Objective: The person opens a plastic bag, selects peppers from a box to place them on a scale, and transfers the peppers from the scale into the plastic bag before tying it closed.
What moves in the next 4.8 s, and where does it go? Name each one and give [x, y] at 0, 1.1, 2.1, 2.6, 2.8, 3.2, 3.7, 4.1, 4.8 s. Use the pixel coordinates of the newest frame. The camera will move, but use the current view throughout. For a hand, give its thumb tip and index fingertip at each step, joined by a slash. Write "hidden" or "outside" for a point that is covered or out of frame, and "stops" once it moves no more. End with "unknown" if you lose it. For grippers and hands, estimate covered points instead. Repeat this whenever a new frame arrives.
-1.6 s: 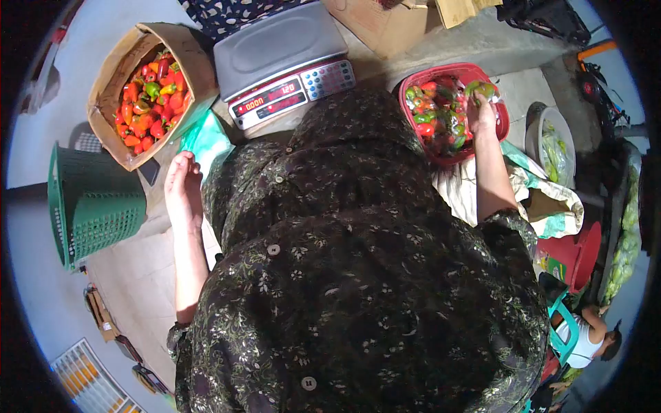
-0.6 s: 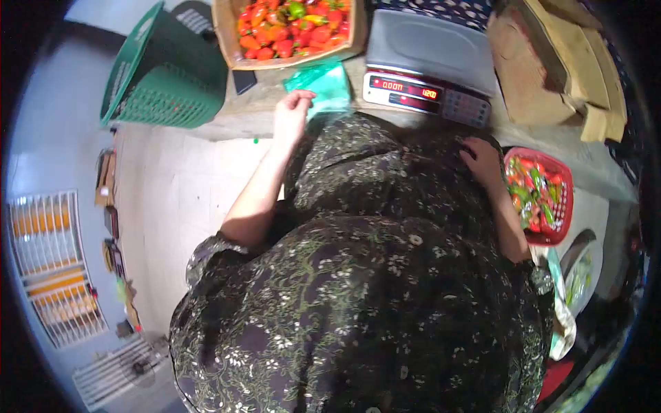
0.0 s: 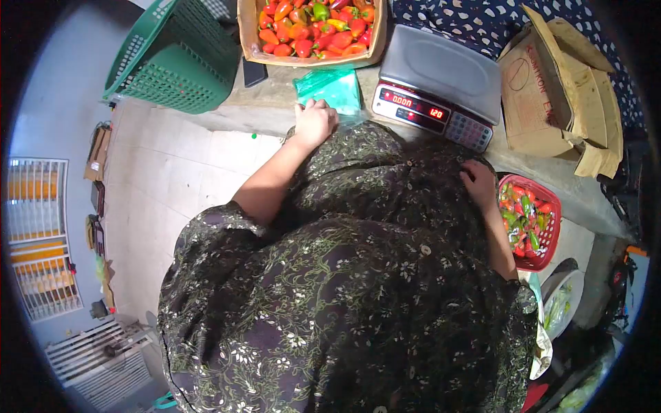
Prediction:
clear plastic bag: hidden [423, 153] [408, 150] [372, 107] [373, 108] [387, 124] [402, 144] [415, 136] [412, 134]
left hand: [334, 121]/[334, 118] [391, 103]/[366, 129] [415, 122]/[412, 115] [304, 25]/[315, 31] [332, 31]/[335, 34] [433, 113]/[403, 106] [422, 122]/[393, 119] [421, 118]/[408, 114] [422, 108]/[413, 106]
right hand: [463, 174]/[465, 164] outside [405, 130]/[404, 113] [446, 135]/[440, 131] [460, 135]/[453, 131] [418, 129]/[420, 99] [434, 126]/[431, 121] [436, 120]/[434, 117] [428, 132]/[426, 145]

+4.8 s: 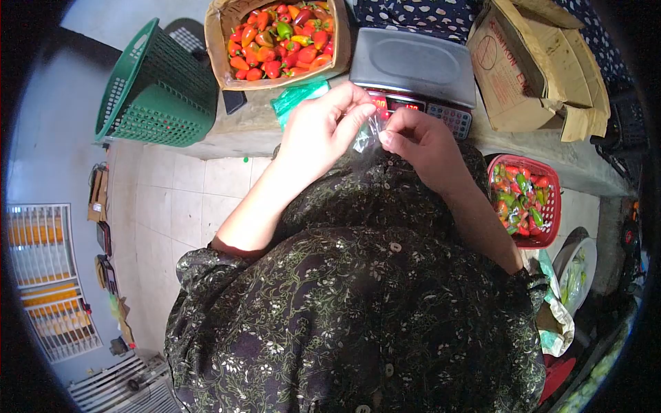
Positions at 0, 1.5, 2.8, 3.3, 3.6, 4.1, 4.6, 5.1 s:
clear plastic bag: [369, 136] [369, 155] [373, 145] [396, 140] [384, 118] [404, 135] [393, 151] [392, 149]
large light green pepper: [284, 30] [284, 30] [284, 30] [284, 30] [284, 30] [284, 30] [289, 21] [421, 65]
left hand: [372, 109]/[366, 109] [357, 129]/[353, 129] [358, 115]/[359, 110] [373, 139]/[366, 135] [350, 125]/[352, 114] [372, 128]/[387, 106] [293, 29]/[293, 26] [414, 71]/[417, 66]
right hand: [385, 131]/[387, 144] [379, 161]/[390, 169] [398, 155]/[387, 159] [421, 126]/[409, 122] [429, 112]/[424, 105] [423, 152]/[410, 144] [415, 163]/[398, 153] [415, 161]/[397, 154]

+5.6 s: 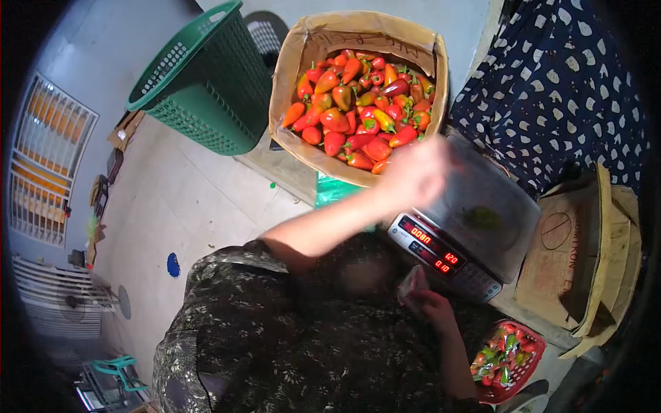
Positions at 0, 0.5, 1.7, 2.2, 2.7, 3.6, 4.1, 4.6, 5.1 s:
slender green pepper: hidden hidden hidden hidden [397, 67] [356, 80] [327, 92] [287, 87] [315, 45]
yellow-orange pepper: hidden hidden hidden hidden hidden hidden [358, 64] [293, 72] [321, 70]
left hand: [443, 173]/[458, 161] [378, 97]/[380, 86] [420, 129]/[418, 125] [415, 144]/[411, 134] [406, 71]/[409, 74] [408, 105]/[405, 99] [336, 59]/[348, 63] [265, 64]/[289, 61] [329, 52]/[326, 48]

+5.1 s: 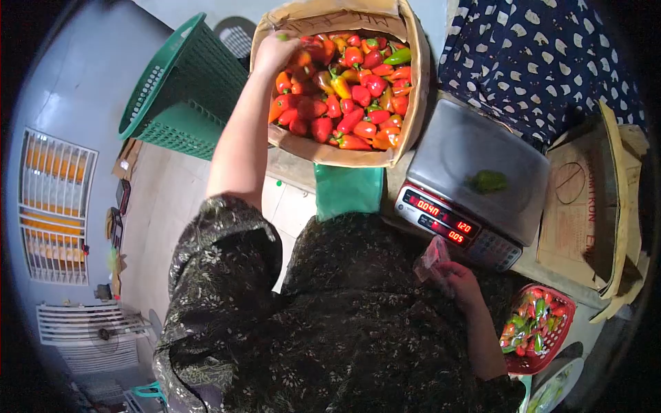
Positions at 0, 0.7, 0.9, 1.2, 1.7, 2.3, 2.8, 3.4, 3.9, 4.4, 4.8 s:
slender green pepper: [283, 37] [294, 53] [418, 92] [465, 132] [463, 137] [460, 142] stops
yellow-orange pepper: [287, 59] [327, 48] [464, 108] [480, 149] [511, 156] stops
orange and green pepper: hidden hidden [422, 138] [453, 159] [470, 153] stops
left hand: [298, 41]/[294, 37] [322, 61]/[302, 43] [455, 129]/[449, 97] [476, 160]/[471, 138] [487, 121]/[470, 104] [463, 258]/[464, 252] [411, 284]/[431, 260] [401, 220]/[415, 216] [339, 99]/[335, 92] [389, 124]/[393, 113] [394, 121]/[390, 110]
right hand: [446, 282]/[437, 269] [448, 281]/[437, 267] [445, 280]/[433, 270] [445, 286]/[433, 275] [440, 288]/[427, 275] [441, 288]/[432, 279] [445, 266]/[447, 261] [447, 280]/[441, 268] stops

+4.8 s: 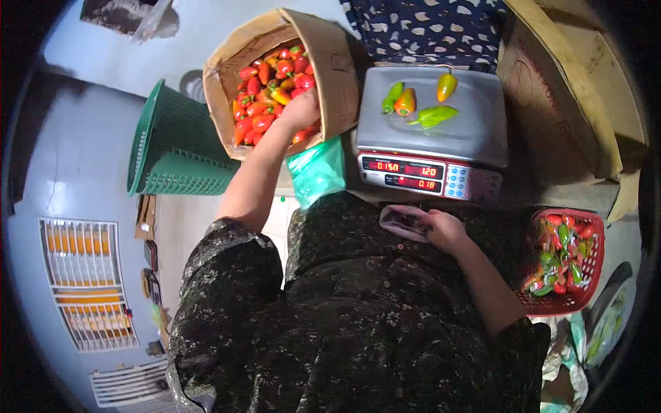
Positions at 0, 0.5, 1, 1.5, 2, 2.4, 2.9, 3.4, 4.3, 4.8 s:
slender green pepper: [393, 97] [393, 97] [393, 97] [393, 97] [393, 97] [393, 97] [394, 97] [379, 90] [353, 104] [375, 102]
left hand: [326, 105]/[322, 97] [426, 101]/[417, 91] [347, 55]/[355, 55] [349, 85]/[350, 82] [348, 90]/[350, 86] [367, 107]/[366, 96] [394, 116]/[388, 93] [375, 99]/[368, 93] [329, 116]/[331, 109] [370, 112]/[364, 107]

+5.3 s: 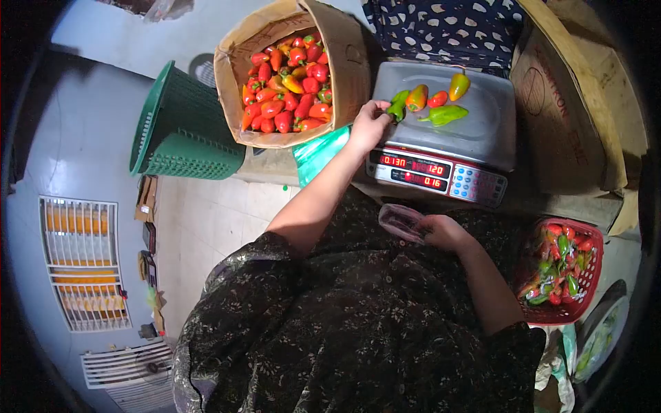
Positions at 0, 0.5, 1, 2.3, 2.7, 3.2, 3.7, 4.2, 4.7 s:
yellow-orange pepper: [459, 86] [460, 81] [397, 31] hidden hidden hidden hidden hidden hidden
small orange pepper: hidden hidden hidden hidden [423, 44] [507, 61] hidden hidden hidden
left hand: [390, 116]/[389, 107] [470, 101]/[465, 90] [422, 73]/[413, 37] [297, 97]/[290, 86] [379, 64]/[376, 60] [423, 105]/[426, 102] [383, 217]/[386, 213] [390, 227]/[393, 220] [387, 218]/[395, 214]
right hand: [428, 240]/[416, 230] [424, 242]/[416, 229] [423, 243]/[415, 231] [426, 242]/[418, 231] [428, 241]/[416, 231] [428, 239]/[417, 229] [465, 149]/[455, 138] [479, 62]/[484, 67] [474, 56]/[472, 54]

